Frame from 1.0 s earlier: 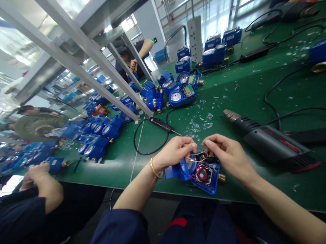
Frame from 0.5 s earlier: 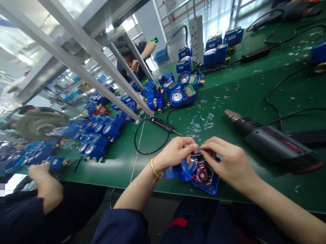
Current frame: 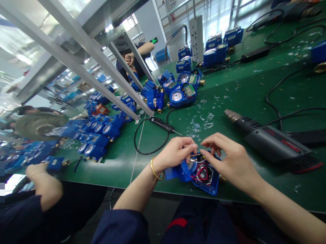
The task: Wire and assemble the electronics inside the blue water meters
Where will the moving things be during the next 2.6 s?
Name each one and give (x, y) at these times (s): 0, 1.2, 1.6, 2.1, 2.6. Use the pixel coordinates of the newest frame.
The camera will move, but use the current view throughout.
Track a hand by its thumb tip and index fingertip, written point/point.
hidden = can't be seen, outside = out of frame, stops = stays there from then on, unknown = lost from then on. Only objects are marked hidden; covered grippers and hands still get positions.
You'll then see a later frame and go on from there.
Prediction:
open blue water meter with wires: (199, 173) (197, 160) (197, 172) stops
left hand: (198, 147)/(195, 154) (197, 144)/(190, 154) (193, 153)/(193, 155) (196, 154)/(195, 157) (202, 151)/(197, 156)
right hand: (203, 150)/(202, 149) (201, 153)/(197, 149) (198, 148)/(202, 156) (195, 153)/(196, 155) (200, 148)/(201, 154)

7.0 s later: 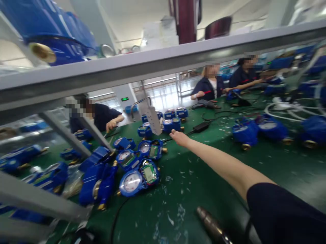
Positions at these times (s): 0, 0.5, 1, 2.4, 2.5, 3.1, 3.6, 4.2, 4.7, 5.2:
right hand: (172, 142)/(172, 136) (323, 190)/(317, 181) outside unknown

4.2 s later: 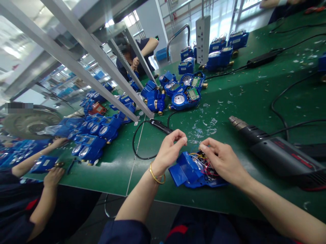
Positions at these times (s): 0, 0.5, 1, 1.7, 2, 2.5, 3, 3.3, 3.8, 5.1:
open blue water meter with wires: (199, 171) (199, 172) (199, 172) (202, 173) (202, 173) (202, 172) (202, 173) (201, 172) (206, 171) (208, 174)
left hand: (189, 139)/(187, 145) (194, 155)/(194, 157) (195, 156)/(194, 157) (198, 154)/(196, 157) (199, 154)/(194, 157) (199, 147)/(193, 155) (200, 144)/(194, 150) (199, 152)/(193, 156) (201, 151)/(199, 152) (209, 158)/(210, 159)
right hand: (200, 147)/(202, 155) (201, 146)/(203, 154) (195, 150)/(197, 156) (197, 150)/(203, 158) (196, 150)/(202, 159) (199, 148)/(201, 159) (198, 149)/(199, 154) (205, 155)/(201, 155) (207, 154)/(207, 158) (210, 151)/(216, 164)

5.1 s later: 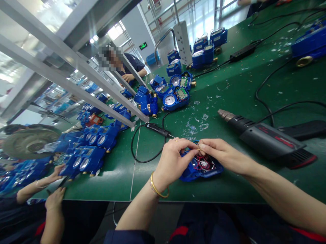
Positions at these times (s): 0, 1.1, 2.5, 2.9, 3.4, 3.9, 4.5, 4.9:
left hand: (198, 152)/(199, 153) (196, 149)/(193, 151) (195, 148)/(191, 151) (196, 149)/(191, 152) (195, 147)/(194, 148) (193, 149)/(195, 153) (176, 137)/(178, 136) (188, 144)/(186, 148)
right hand: (197, 145)/(206, 156) (195, 149)/(195, 154) (193, 152)/(194, 153) (193, 151)/(194, 153) (193, 149)/(194, 152) (192, 149)/(198, 154) (191, 144)/(194, 149) (196, 144)/(200, 150)

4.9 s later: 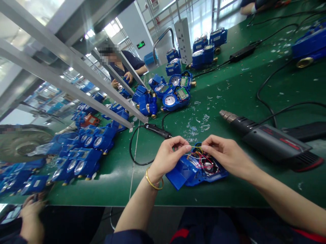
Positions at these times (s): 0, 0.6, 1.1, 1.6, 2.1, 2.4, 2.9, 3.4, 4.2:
left hand: (192, 146)/(189, 151) (189, 143)/(189, 149) (191, 145)/(188, 149) (191, 148)/(191, 149) (193, 146)/(192, 148) (193, 148)/(193, 150) (193, 150)/(193, 155) (193, 144)/(191, 146) (199, 156)/(197, 161)
right hand: (201, 147)/(204, 153) (194, 149)/(195, 150) (198, 151)/(199, 154) (197, 149)/(197, 150) (195, 148)/(196, 150) (196, 147)/(197, 149) (195, 144)/(198, 148) (197, 146)/(199, 151) (199, 152)/(201, 154)

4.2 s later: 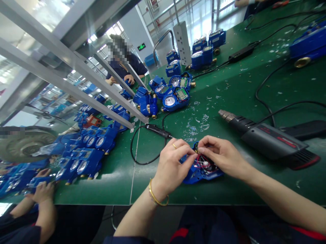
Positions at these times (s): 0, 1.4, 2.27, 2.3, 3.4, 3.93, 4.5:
left hand: (197, 154)/(195, 159) (191, 150)/(193, 153) (188, 142)/(189, 145) (189, 144)/(191, 146) (187, 143)/(186, 149) (188, 150)/(189, 152) (144, 162)/(150, 159)
right hand: (197, 150)/(199, 152) (213, 131)/(210, 130) (195, 150)/(195, 155) (195, 150)/(195, 155) (200, 151)/(202, 157) (201, 151)/(199, 155) (204, 151)/(203, 147)

